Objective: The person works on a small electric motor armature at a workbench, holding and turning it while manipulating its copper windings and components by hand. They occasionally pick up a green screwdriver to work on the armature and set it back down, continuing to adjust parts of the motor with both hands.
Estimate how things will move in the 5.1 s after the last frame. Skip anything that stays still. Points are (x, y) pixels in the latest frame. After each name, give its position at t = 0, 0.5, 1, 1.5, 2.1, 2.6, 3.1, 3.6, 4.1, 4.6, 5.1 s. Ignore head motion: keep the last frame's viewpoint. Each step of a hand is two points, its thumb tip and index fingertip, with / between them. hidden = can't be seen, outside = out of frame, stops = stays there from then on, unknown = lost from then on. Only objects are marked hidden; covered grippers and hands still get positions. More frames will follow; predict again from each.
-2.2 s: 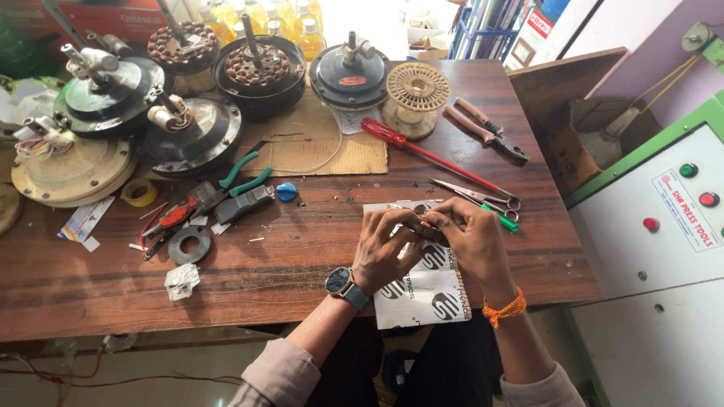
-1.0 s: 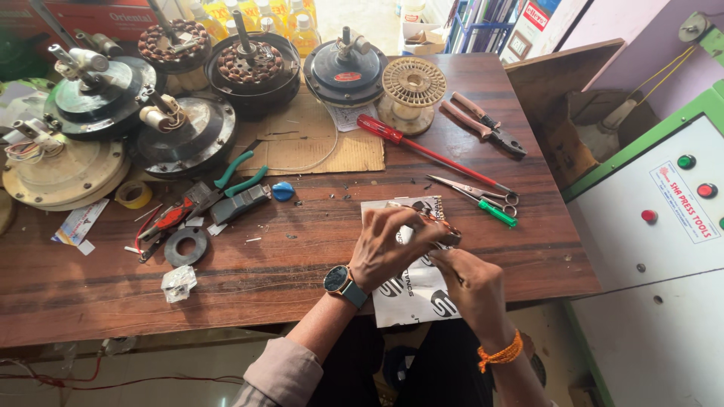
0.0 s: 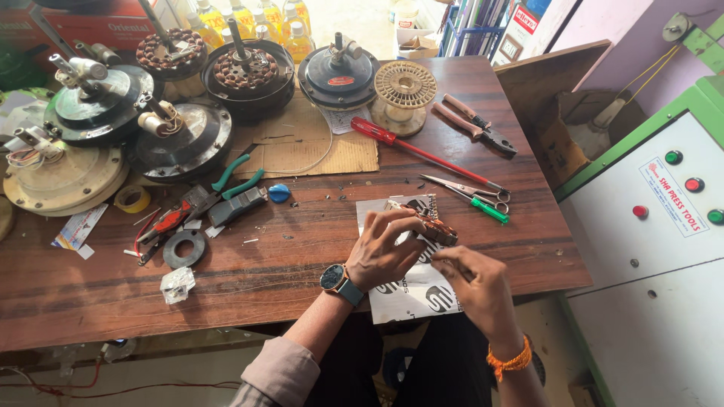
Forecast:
left hand: (422, 250)/(419, 247) (419, 235)/(415, 229) (430, 251)/(443, 228) (415, 238)/(437, 222) (420, 255)/(446, 253) (414, 240)/(404, 237) (423, 239)/(417, 230) (431, 245)/(438, 221) (428, 250)/(448, 240) (419, 242)/(410, 240) (420, 235)/(413, 234)
right hand: (436, 265)/(434, 256) (429, 208)/(432, 204) (465, 214)/(467, 213) (459, 258)/(453, 248) (432, 266)/(428, 256) (423, 246)/(428, 242) (436, 202)/(437, 200) (474, 253)/(471, 245) (434, 266)/(430, 256) (438, 259)/(439, 253) (431, 205)/(432, 203)

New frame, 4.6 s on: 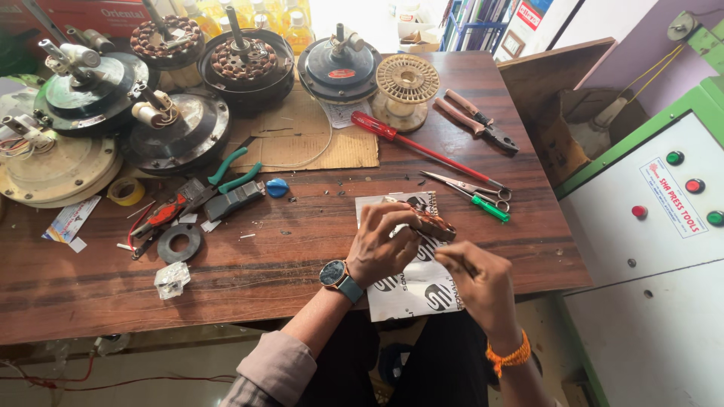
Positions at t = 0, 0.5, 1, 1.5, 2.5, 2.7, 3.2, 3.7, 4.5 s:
left hand: (418, 240)/(409, 238) (420, 233)/(412, 232) (433, 238)/(425, 233) (430, 243)/(428, 215) (425, 249)/(419, 247) (419, 238)/(410, 238) (427, 236)/(420, 230) (437, 245)/(438, 217) (434, 242)/(431, 214)
right hand: (438, 258)/(438, 251) (432, 203)/(433, 201) (447, 199)/(448, 199) (461, 231)/(461, 225) (434, 269)/(432, 258) (434, 250)/(433, 242) (438, 204)/(438, 200) (475, 235)/(472, 228) (458, 258)/(452, 243)

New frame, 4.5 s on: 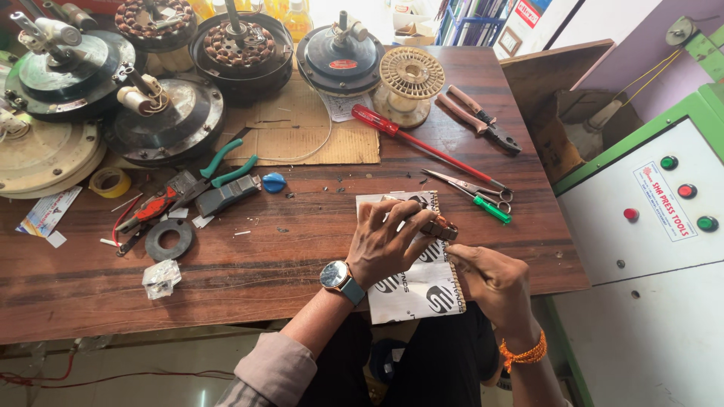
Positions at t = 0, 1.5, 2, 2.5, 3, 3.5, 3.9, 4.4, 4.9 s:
left hand: (432, 241)/(431, 213) (419, 229)/(414, 227) (436, 245)/(443, 218) (427, 241)/(431, 215) (417, 248)/(415, 249) (419, 235)/(406, 234) (436, 250)/(432, 226) (431, 245)/(427, 216) (425, 241)/(425, 213)
right hand: (457, 258)/(451, 243) (436, 199)/(435, 197) (469, 222)/(470, 216) (435, 252)/(433, 243) (425, 270)/(423, 261) (435, 208)/(436, 207) (444, 194)/(443, 195) (476, 258)/(468, 248) (420, 262)/(417, 254)

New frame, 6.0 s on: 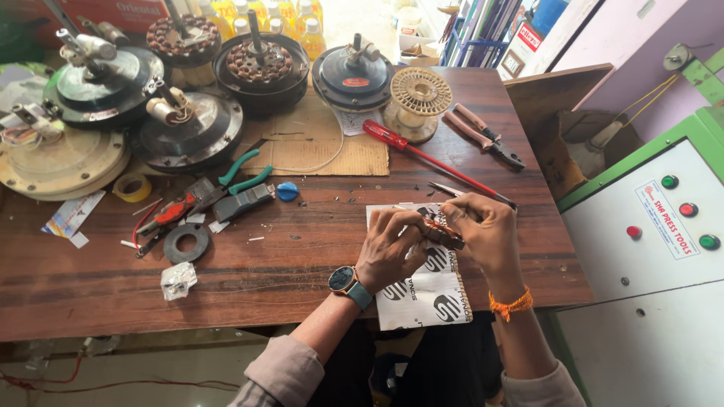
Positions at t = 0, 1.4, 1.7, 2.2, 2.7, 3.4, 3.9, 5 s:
left hand: (425, 245)/(419, 241) (427, 265)/(446, 262) (424, 249)/(421, 245) (420, 244)/(415, 241) (441, 264)/(451, 233) (432, 249)/(429, 220) (429, 267)/(452, 266) (432, 243)/(425, 238)
right hand: (446, 205)/(444, 208) (438, 271)/(434, 264) (436, 276)/(437, 267) (428, 215)/(431, 215) (462, 207)/(463, 206) (438, 276)/(438, 268) (425, 277)/(429, 267) (451, 209)/(452, 210)

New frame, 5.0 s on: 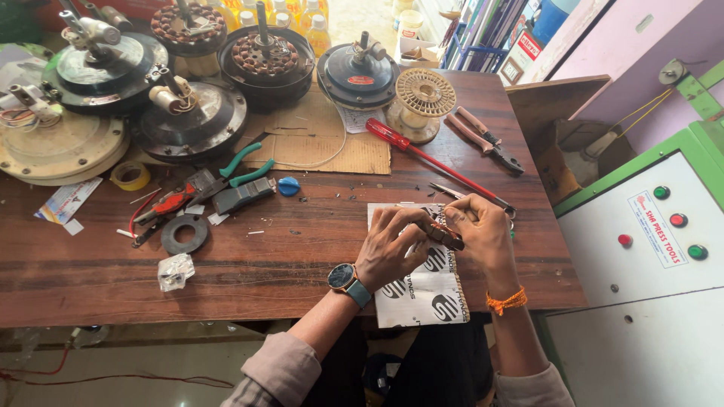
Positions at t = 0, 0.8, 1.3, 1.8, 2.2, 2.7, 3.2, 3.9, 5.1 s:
left hand: (431, 244)/(423, 238) (438, 252)/(440, 227) (428, 268)/(445, 262) (421, 246)/(413, 241) (426, 242)/(416, 239) (442, 261)/(454, 236) (430, 253)/(435, 227) (417, 245)/(409, 246) (433, 254)/(433, 224)
right hand: (450, 211)/(450, 212) (448, 275)/(446, 264) (429, 277)/(428, 261) (440, 255)/(440, 249) (440, 209)/(442, 206) (482, 230)/(482, 227) (443, 282)/(441, 266) (438, 264)/(438, 256) (466, 260)/(466, 253)

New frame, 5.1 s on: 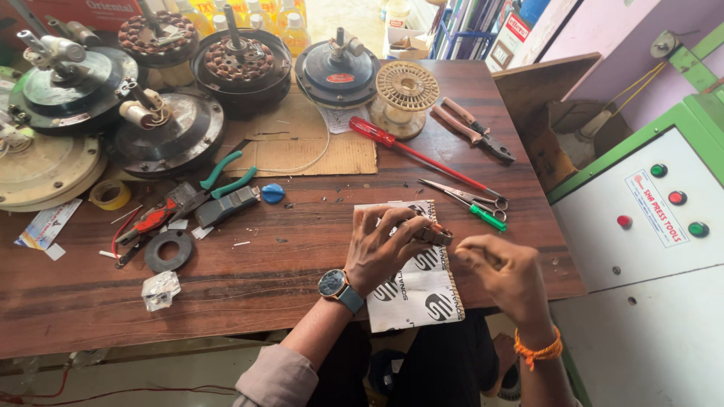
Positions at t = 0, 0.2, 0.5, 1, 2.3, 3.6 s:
left hand: (427, 250)/(425, 220) (426, 248)/(422, 219) (420, 260)/(440, 253) (419, 263)/(432, 261) (432, 253)/(436, 228) (413, 238)/(406, 236)
right hand: (461, 254)/(460, 247) (442, 263)/(440, 251) (425, 263)/(424, 249) (419, 276)/(416, 263) (458, 251)/(457, 238) (426, 219)/(430, 212)

